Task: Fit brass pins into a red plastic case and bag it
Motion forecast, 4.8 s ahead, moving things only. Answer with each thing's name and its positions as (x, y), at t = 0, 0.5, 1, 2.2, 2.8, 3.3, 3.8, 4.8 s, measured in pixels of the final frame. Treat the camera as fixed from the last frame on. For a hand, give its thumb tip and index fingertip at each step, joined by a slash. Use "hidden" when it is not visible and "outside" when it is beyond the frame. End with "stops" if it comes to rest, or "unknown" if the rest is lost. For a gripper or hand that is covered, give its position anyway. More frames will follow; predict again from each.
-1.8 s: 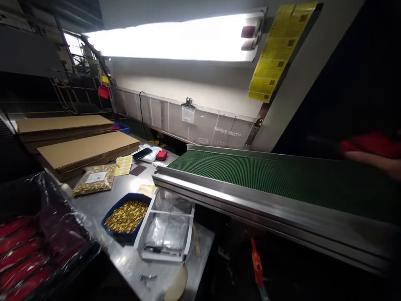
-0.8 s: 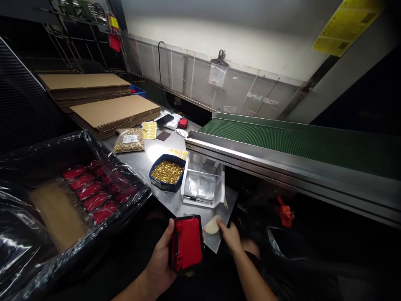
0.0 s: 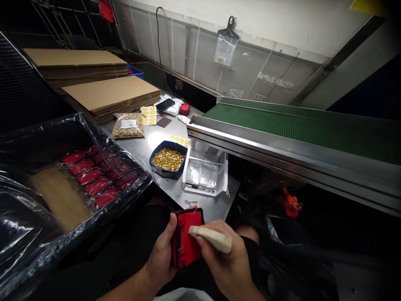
red and black plastic case: (189, 236) (189, 240) (188, 237) (192, 236) (190, 252) (193, 254) (184, 251) (168, 248)
beige half-round scraper: (211, 237) (209, 238) (202, 249) (213, 207) stops
left hand: (177, 213)/(194, 210) (181, 216)/(197, 223) (181, 216)/(194, 225) (193, 273)/(204, 215) (194, 300)/(199, 226) (199, 271)/(200, 234) (188, 274)/(189, 235) (159, 269)/(175, 213)
right hand: (200, 244)/(196, 238) (199, 246)/(194, 239) (196, 245)/(191, 238) (203, 252)/(203, 217) (207, 263)/(202, 226) (210, 285)/(202, 228) (197, 211)/(199, 198) (196, 199)/(196, 199)

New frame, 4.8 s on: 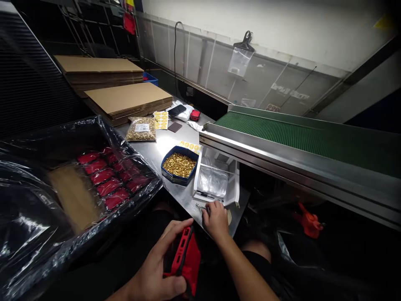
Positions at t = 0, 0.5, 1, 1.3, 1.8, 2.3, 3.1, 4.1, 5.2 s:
red and black plastic case: (185, 261) (184, 260) (182, 244) (182, 243) (176, 261) (166, 247) (170, 253) (174, 262) (181, 278)
metal nail clipper: (201, 207) (201, 207) (201, 207) (201, 207) (201, 207) (201, 207) (199, 213) (174, 243) (186, 240)
left hand: (180, 285)/(190, 222) (169, 250)/(191, 223) (165, 226)/(181, 216) (163, 231)/(181, 224) (152, 219)/(186, 215) (142, 216)/(175, 210) (146, 218)/(172, 214) (153, 223)/(180, 220) (165, 223)/(190, 227)
right hand: (206, 208)/(206, 207) (215, 234)/(213, 214) (181, 272)/(196, 227) (176, 283)/(191, 230) (205, 250)/(179, 272) (203, 213)/(204, 203) (201, 218)/(198, 209) (179, 246)/(173, 252) (193, 250)/(186, 240)

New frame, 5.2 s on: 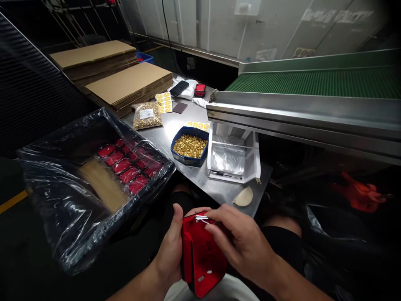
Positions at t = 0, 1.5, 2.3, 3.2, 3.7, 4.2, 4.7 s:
red and black plastic case: (202, 253) (202, 238) (217, 234) (218, 237) (218, 231) (233, 229) (235, 247)
metal nail clipper: (203, 219) (206, 244) (229, 204) (224, 204) (243, 193) (258, 203) (246, 217)
left hand: (180, 204)/(207, 206) (189, 202)/(213, 211) (216, 231)/(208, 210) (217, 244)/(217, 223) (223, 253)/(208, 225) (222, 241)/(217, 222) (228, 241)/(227, 227)
right hand: (212, 229)/(202, 220) (217, 255)/(209, 240) (236, 204)/(228, 213) (230, 204)/(224, 215) (246, 194)/(234, 203) (263, 205)/(247, 205) (248, 221)/(236, 221)

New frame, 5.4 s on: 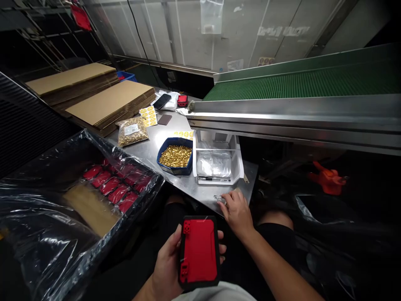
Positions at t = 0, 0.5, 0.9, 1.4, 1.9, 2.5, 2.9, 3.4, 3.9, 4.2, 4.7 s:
red and black plastic case: (199, 252) (200, 253) (197, 253) (196, 234) (194, 236) (202, 246) (208, 249) (193, 239) (195, 242) (195, 241) (189, 249)
metal nail clipper: (220, 199) (213, 196) stops
left hand: (182, 224)/(215, 229) (181, 226)/(214, 232) (175, 222)/(216, 233) (192, 239)/(195, 212) (208, 273)/(184, 211) (215, 269)/(197, 218) (212, 259)/(210, 230) (189, 269)/(180, 209) (174, 210)/(183, 215) (176, 209)/(185, 214) (162, 208)/(197, 203)
right hand: (221, 201)/(222, 196) (213, 198)/(215, 197) (212, 198)/(214, 194) (214, 207)/(212, 202) (207, 252)/(205, 219) (222, 229)/(213, 213) (216, 221)/(210, 207) (204, 282)/(204, 212) (201, 268)/(207, 210) (203, 266)/(207, 208) (209, 227)/(184, 235)

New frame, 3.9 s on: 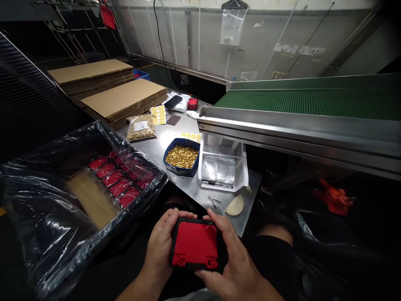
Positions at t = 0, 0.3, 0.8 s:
red and black plastic case: (197, 244) (197, 243) (191, 251)
left hand: (179, 210)/(186, 216) (180, 209)/(189, 215) (167, 207)/(201, 205)
right hand: (201, 271)/(212, 213) (202, 270)/(212, 212) (211, 231)/(186, 236)

